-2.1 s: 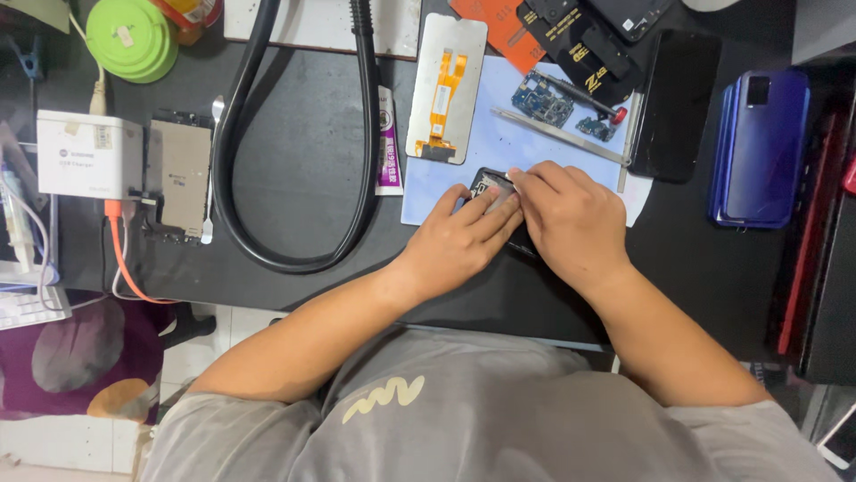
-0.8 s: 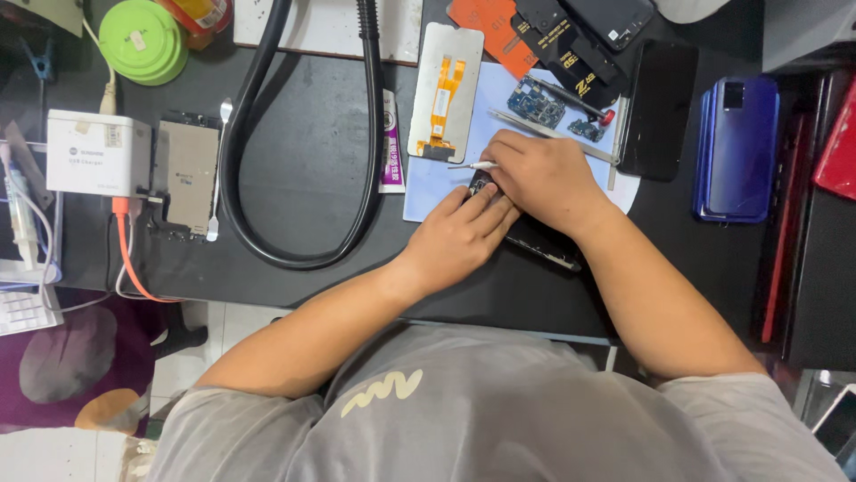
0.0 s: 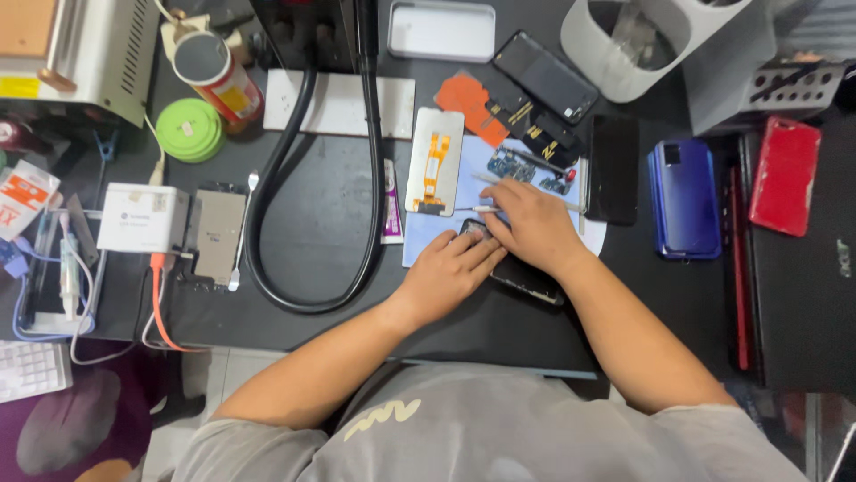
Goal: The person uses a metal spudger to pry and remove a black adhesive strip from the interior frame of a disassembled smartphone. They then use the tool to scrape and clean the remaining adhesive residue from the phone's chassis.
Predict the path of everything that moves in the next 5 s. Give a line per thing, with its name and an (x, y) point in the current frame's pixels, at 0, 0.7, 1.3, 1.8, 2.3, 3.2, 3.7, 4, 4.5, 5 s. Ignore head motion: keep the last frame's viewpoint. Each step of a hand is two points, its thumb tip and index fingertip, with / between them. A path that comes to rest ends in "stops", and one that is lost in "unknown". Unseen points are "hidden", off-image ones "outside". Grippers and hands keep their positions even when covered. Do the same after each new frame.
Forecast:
black smartphone chassis: (512, 264) (488, 203) (504, 212) (484, 227) (489, 230) (483, 233) stops
metal spudger with flat blade: (491, 209) (625, 220) (601, 233) (560, 276) (543, 214) (542, 221) (541, 222) stops
left hand: (478, 271)/(503, 245) (487, 239)/(483, 213) (514, 241)/(506, 208) (479, 244)/(493, 223) (477, 247)/(490, 226) (478, 249)/(484, 235) stops
right hand: (485, 215)/(486, 199) (589, 224)/(612, 225) (536, 238)/(577, 240) (510, 252)/(554, 262) (543, 215)/(545, 215) (551, 229)/(542, 219) (552, 230)/(543, 220) (551, 230)/(542, 218) (548, 234)/(538, 222) (546, 223)/(538, 218)

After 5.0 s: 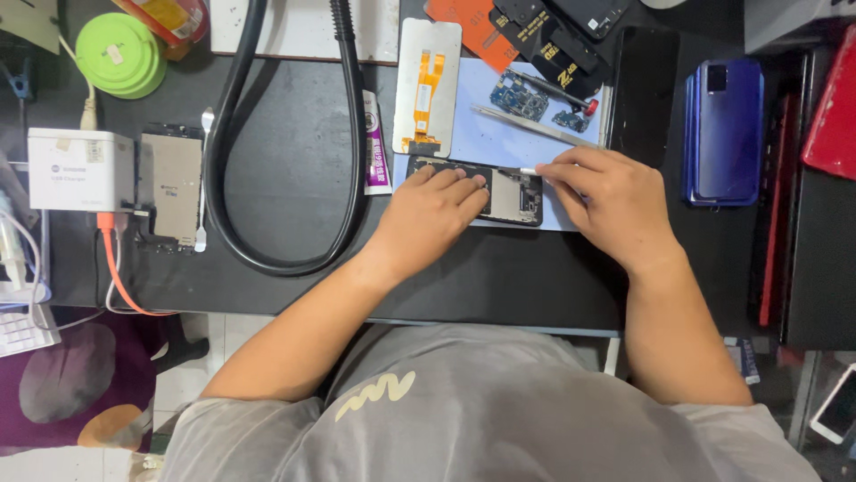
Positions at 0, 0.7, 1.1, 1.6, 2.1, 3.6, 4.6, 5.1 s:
metal spudger with flat blade: (539, 173) (529, 172) (532, 174) (518, 171) (508, 171) (503, 166) stops
right hand: (551, 178)/(542, 171) (538, 178)/(531, 168) (541, 182)/(534, 171) (526, 180)/(521, 171) (517, 179)/(512, 171) (512, 179)/(506, 168) (514, 178)/(509, 170) (506, 178)/(503, 168)

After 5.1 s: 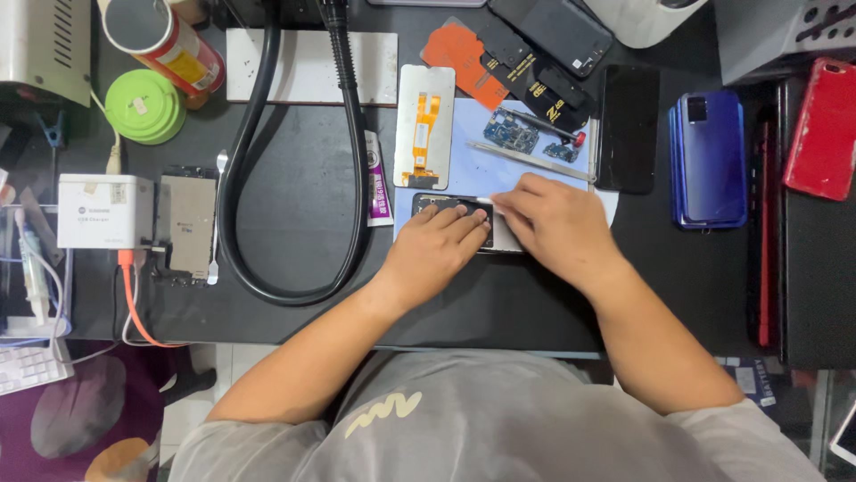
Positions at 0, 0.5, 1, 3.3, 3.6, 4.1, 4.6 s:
metal spudger with flat blade: (496, 202) (489, 178) (455, 192) hidden hidden hidden hidden
right hand: (502, 211)/(499, 202) (476, 202)/(486, 179) (463, 197)/(464, 185) outside outside (766, 343)/(767, 346) (714, 373)/(714, 375)

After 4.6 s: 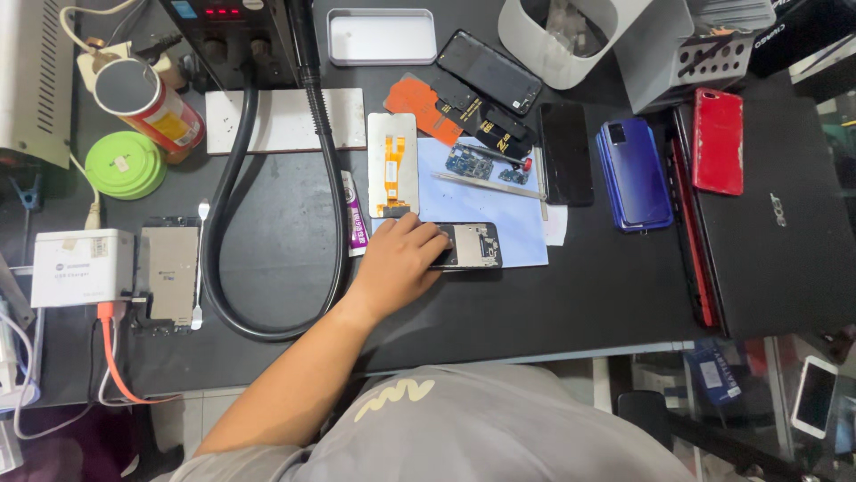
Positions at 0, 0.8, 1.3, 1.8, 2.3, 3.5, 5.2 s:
metal spudger with flat blade: hidden hidden hidden hidden (500, 217) (506, 223) (507, 258)
right hand: (669, 364)/(668, 366) (665, 389)/(663, 392) (699, 349)/(693, 351) (699, 212)/(693, 208) (498, 224)/(500, 217) (503, 226)/(503, 222) (486, 258)/(491, 245)

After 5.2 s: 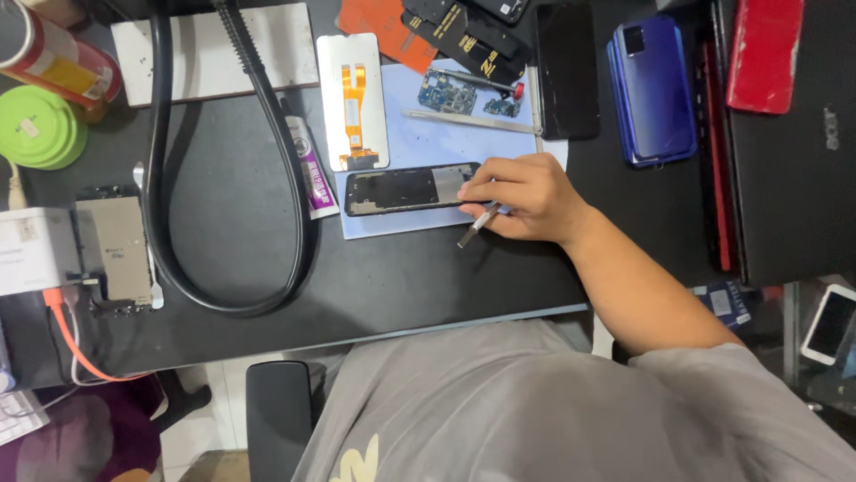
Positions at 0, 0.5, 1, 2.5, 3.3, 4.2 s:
metal spudger with flat blade: (490, 214) (492, 212) (489, 216) (490, 159) stops
right hand: (463, 214)/(469, 199) (468, 206)/(475, 193) (468, 207)/(472, 195) (492, 165)/(488, 155) (484, 168)/(479, 159) (499, 167)/(492, 159)

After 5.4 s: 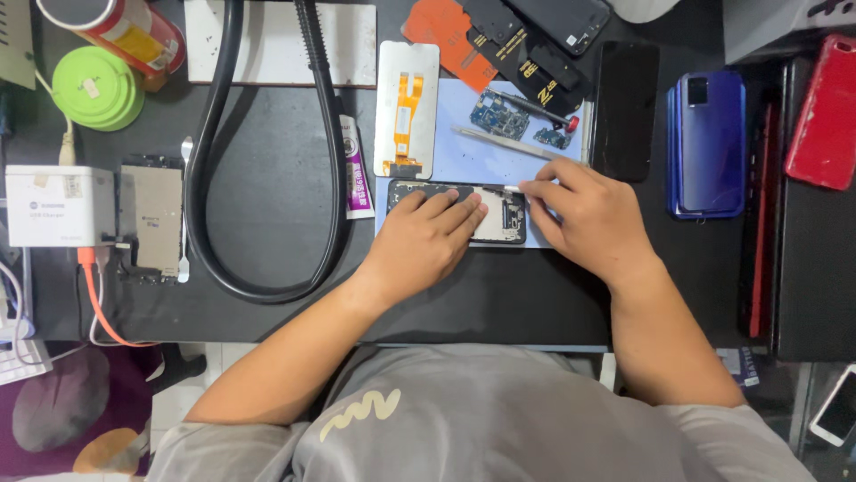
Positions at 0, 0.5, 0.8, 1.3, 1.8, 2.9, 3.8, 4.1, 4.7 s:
metal spudger with flat blade: (527, 189) (525, 188) (523, 190) (522, 190) (526, 191) (513, 188) (518, 185) (532, 164) (581, 133)
right hand: (533, 197)/(528, 190) (532, 194)/(529, 190) (532, 199)/(528, 191) (528, 196)/(524, 190) (528, 195)/(525, 191) (522, 197)/(519, 193) (519, 189)/(519, 184) (514, 170)/(515, 146) (581, 141)/(576, 140)

